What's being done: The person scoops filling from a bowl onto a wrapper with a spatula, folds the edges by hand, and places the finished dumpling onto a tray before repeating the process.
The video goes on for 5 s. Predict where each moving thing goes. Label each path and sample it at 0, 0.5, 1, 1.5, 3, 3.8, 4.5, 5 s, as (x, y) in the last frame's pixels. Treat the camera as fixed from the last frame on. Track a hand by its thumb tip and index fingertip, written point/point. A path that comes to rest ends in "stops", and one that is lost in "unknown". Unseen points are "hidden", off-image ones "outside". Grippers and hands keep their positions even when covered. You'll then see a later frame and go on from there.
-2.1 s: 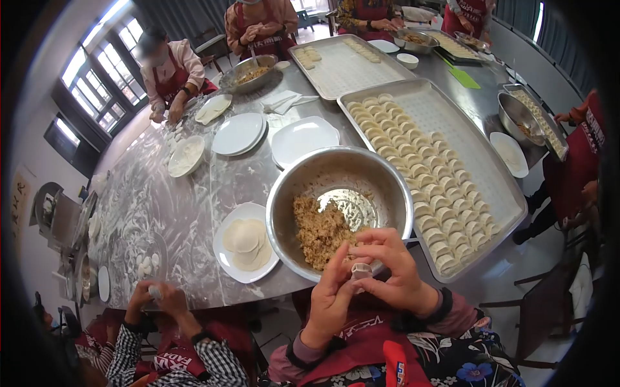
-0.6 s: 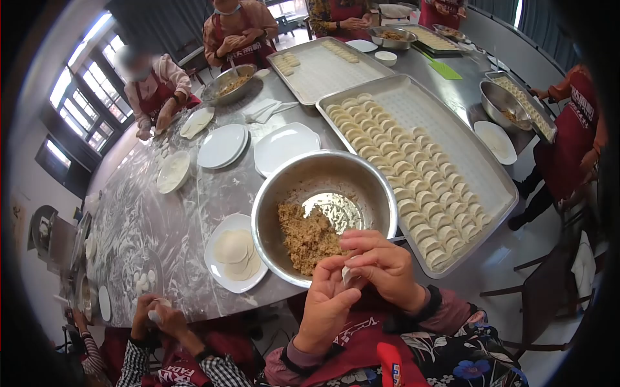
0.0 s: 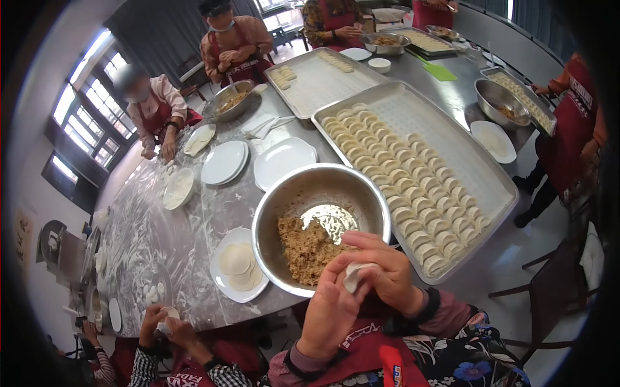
crescent dumpling: (357, 276) (352, 277) (351, 281) hidden hidden (346, 288) (347, 269) (361, 269)
left hand: (327, 282)/(347, 253) (321, 276)/(350, 256) (319, 274)/(351, 256) (336, 272)/(369, 264) (345, 276)/(370, 279) (334, 277)/(361, 258) (322, 267)/(347, 246) (321, 268)/(352, 246)
right hand: (359, 271)/(349, 257) (360, 269)/(348, 255) (353, 279)/(344, 270) (354, 296)/(350, 291) (355, 306)/(349, 296) (355, 285)/(351, 282) (357, 261)/(349, 253) (365, 262)/(355, 244)

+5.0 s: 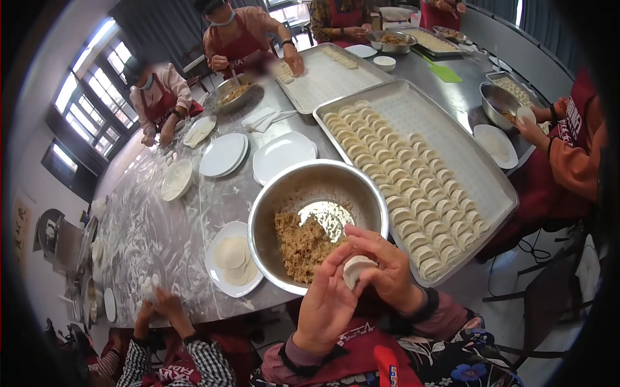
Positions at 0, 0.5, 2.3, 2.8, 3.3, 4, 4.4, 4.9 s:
crescent dumpling: (357, 270) (377, 272) hidden hidden hidden (405, 132) stops
flat metal spatula: (383, 244) (383, 244) (383, 244) (383, 244) (383, 244) (366, 251) (339, 267) (339, 258)
left hand: (316, 267)/(349, 245) (327, 250)/(368, 230) unknown
right hand: (361, 263)/(353, 244) (379, 275)/(371, 255) unknown

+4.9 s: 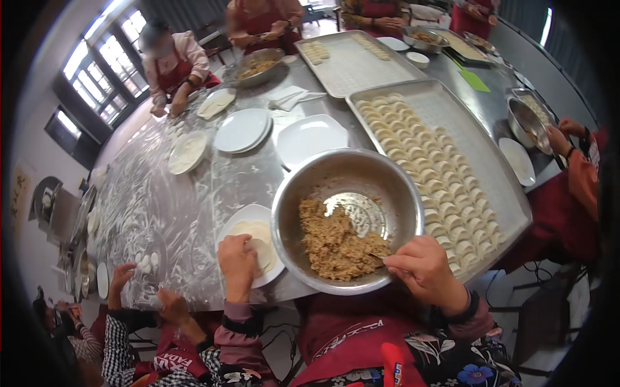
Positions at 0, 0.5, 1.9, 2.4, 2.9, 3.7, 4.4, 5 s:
round dumpling wrapper: (250, 238) (233, 251) (332, 259) (326, 259) (323, 261) (322, 252) (335, 260) (353, 279)
flat metal spatula: (379, 257) (387, 230) (369, 256) (351, 272) (356, 262) (351, 268) (378, 277) (392, 268)
left hand: (252, 252)/(248, 239) (225, 257)/(220, 250) (281, 276)/(324, 244) (272, 275)/(316, 244) (264, 285)/(308, 247) (275, 267)/(316, 237) (288, 268)/(327, 243) (321, 274)/(357, 260)
right hand: (396, 268)/(394, 262) (403, 232)/(404, 230) (410, 276)/(401, 266) (371, 310)/(360, 308) (401, 265)/(388, 256) (385, 308)/(374, 303) (435, 292)/(428, 284) (438, 244)/(428, 244)

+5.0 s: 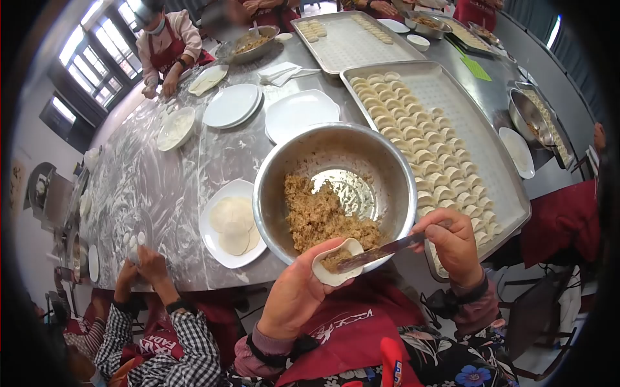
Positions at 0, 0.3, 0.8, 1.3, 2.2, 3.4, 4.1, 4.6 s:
round dumpling wrapper: (337, 261) (257, 242) (328, 252) (362, 276) (370, 281) hidden (348, 257) (350, 261)
flat metal spatula: (380, 252) (416, 210) (396, 243) hidden hidden hidden hidden hidden
left hand: (299, 254)/(341, 240) (213, 251)/(245, 226) (272, 246)/(316, 226) (318, 263)/(359, 249) (366, 281)/(372, 266) (376, 326)/(369, 282) (342, 272)/(332, 239) (351, 273)/(340, 241)
right hand: (432, 227)/(420, 226) (449, 216)/(441, 213) (406, 266)/(403, 250) (376, 292)/(377, 289) (372, 282)/(372, 268) (381, 313)/(381, 294) (365, 266)/(368, 251) (363, 268)/(373, 256)

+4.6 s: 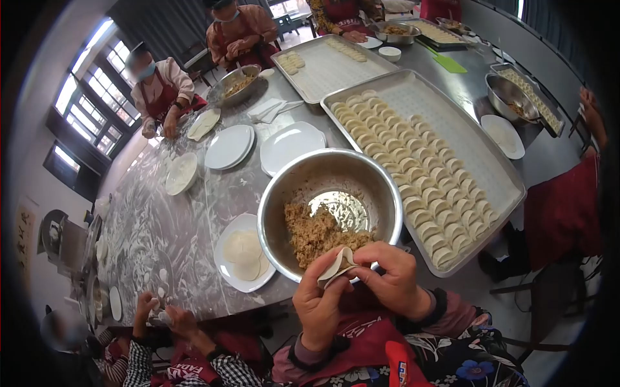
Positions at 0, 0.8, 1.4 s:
round dumpling wrapper: (338, 267) (330, 275) (327, 278)
left hand: (342, 278)/(328, 252) (338, 282)/(330, 259) (330, 281)/(325, 259)
right hand: (351, 272)/(356, 260) (346, 275)/(349, 267) (347, 280)/(349, 270)

